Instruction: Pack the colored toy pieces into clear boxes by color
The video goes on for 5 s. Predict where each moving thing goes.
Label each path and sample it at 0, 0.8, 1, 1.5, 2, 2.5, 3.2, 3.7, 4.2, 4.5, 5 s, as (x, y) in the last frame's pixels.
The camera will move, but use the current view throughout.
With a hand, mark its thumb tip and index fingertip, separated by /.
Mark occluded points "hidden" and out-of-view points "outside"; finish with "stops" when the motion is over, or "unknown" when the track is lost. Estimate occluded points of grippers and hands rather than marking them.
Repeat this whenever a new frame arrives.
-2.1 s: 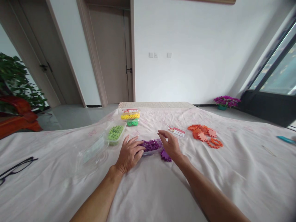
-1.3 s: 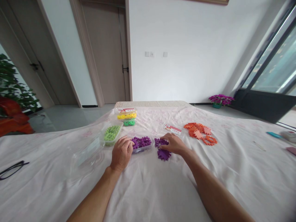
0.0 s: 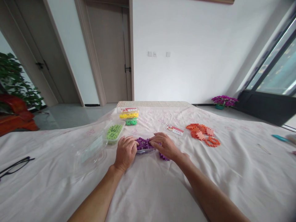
purple triangular frame piece: hidden (161, 142) (162, 140) (157, 131) (144, 137) (151, 134) (140, 140) hidden hidden hidden hidden
purple toothed frame piece: hidden hidden hidden (168, 146) (168, 146) (168, 146) (168, 146) (168, 146) (168, 146) (170, 146) (170, 138)
left hand: (135, 144)/(139, 146) (135, 144)/(141, 143) (135, 144)/(141, 143) (139, 144)/(141, 139) (142, 145)/(141, 144) (136, 142)/(136, 136) (133, 144)/(136, 136) (134, 143)/(136, 136) stops
right hand: (153, 142)/(150, 144) (161, 144)/(156, 137) (162, 141)/(158, 138) (162, 133)/(160, 132) (148, 143)/(148, 135) (154, 135)/(152, 132) (142, 137)/(139, 139) (143, 134)/(139, 134) (168, 139)/(166, 138) (171, 151)/(166, 142) (169, 142)/(167, 135)

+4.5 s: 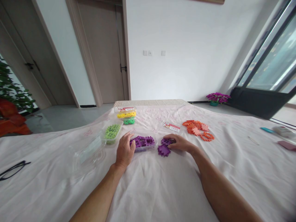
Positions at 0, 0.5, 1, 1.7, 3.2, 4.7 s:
solid purple gear piece: (164, 150) (164, 150) (164, 150) (164, 150) (163, 141) (135, 142)
purple toothed frame piece: (167, 142) (167, 134) (150, 141) (150, 140) hidden hidden
left hand: (133, 141)/(134, 135) (134, 141)/(135, 135) (134, 141)/(135, 135) (133, 141)/(135, 135) (130, 137)/(130, 132) (132, 138)/(129, 131)
right hand: (168, 147)/(164, 138) (166, 139)/(165, 132) (152, 145)/(146, 140) (166, 137)/(162, 135) (164, 142)/(163, 135) (138, 146)/(132, 141)

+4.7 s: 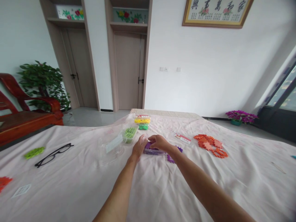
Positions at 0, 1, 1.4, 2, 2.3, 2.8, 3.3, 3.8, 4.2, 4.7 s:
dark purple square piece: (179, 149) (176, 150) (174, 153) (174, 153) (175, 143) (162, 145) (162, 143) stops
purple square frame piece: (171, 158) (171, 158) (171, 158) (171, 158) (171, 158) (171, 158) (171, 158) (171, 158) (172, 151) (174, 149)
right hand: (151, 148)/(147, 143) (177, 155)/(175, 149) (180, 147)/(177, 145) (176, 159)/(171, 151) (174, 148)/(171, 141) (164, 148)/(159, 142) (164, 147)/(160, 141) (174, 153)/(173, 151) (174, 150)/(172, 153) (174, 153)/(173, 149)

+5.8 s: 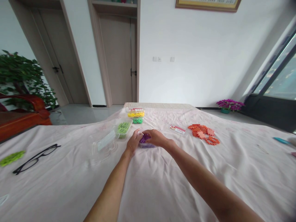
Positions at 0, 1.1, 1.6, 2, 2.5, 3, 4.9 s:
clear lid with red and white label: (177, 129) (177, 129) (171, 128) (155, 132) (151, 137) stops
right hand: (148, 141)/(143, 138) (181, 136)/(181, 137) (177, 133)/(175, 135) (166, 138)/(164, 139) (162, 141)/(159, 143) (164, 131)/(163, 128) (158, 131)/(159, 133)

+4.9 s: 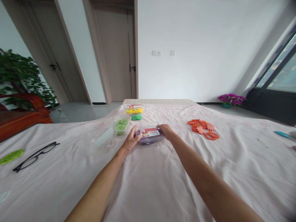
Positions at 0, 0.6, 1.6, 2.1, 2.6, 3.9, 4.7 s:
clear box of purple pieces: (150, 138) (151, 138) (152, 137) (144, 120) (123, 119) stops
clear lid with red and white label: (150, 133) (150, 133) (151, 133) (145, 116) (123, 115) stops
empty clear plastic box: (103, 146) (103, 146) (103, 146) (103, 146) (103, 146) (103, 153) (159, 141)
clear lid with pale label: (104, 138) (104, 138) (104, 138) (104, 138) (104, 138) (104, 146) (160, 135)
left hand: (141, 134)/(137, 125) (141, 135)/(138, 125) (139, 134)/(139, 143) (134, 133)/(139, 140) (129, 132)/(133, 132) (98, 150)/(101, 140) (148, 131)/(145, 124)
right hand: (157, 127)/(158, 129) (157, 127)/(159, 129) (158, 127)/(159, 129) (154, 119)/(155, 121) (136, 113)/(135, 114) (173, 132)/(169, 131) (174, 132)/(170, 132)

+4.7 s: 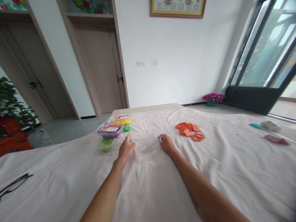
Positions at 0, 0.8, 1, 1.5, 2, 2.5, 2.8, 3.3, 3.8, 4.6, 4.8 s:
empty clear plastic box: (147, 152) (147, 152) (146, 152) (145, 149) (142, 148) stops
clear lid with pale label: (148, 145) (148, 143) (151, 136) (161, 133) (181, 127) (198, 123) (189, 125) (184, 126) (183, 130) (174, 134) (170, 132)
pile of orange gear pieces: (190, 131) (190, 131) (190, 131) (190, 131) (190, 131) (190, 131) (187, 131) (175, 141) (174, 141) (167, 143) (164, 145)
right hand: (161, 139)/(158, 140) (161, 134)/(160, 130) (164, 135)/(164, 128) (165, 138)/(167, 140) unknown

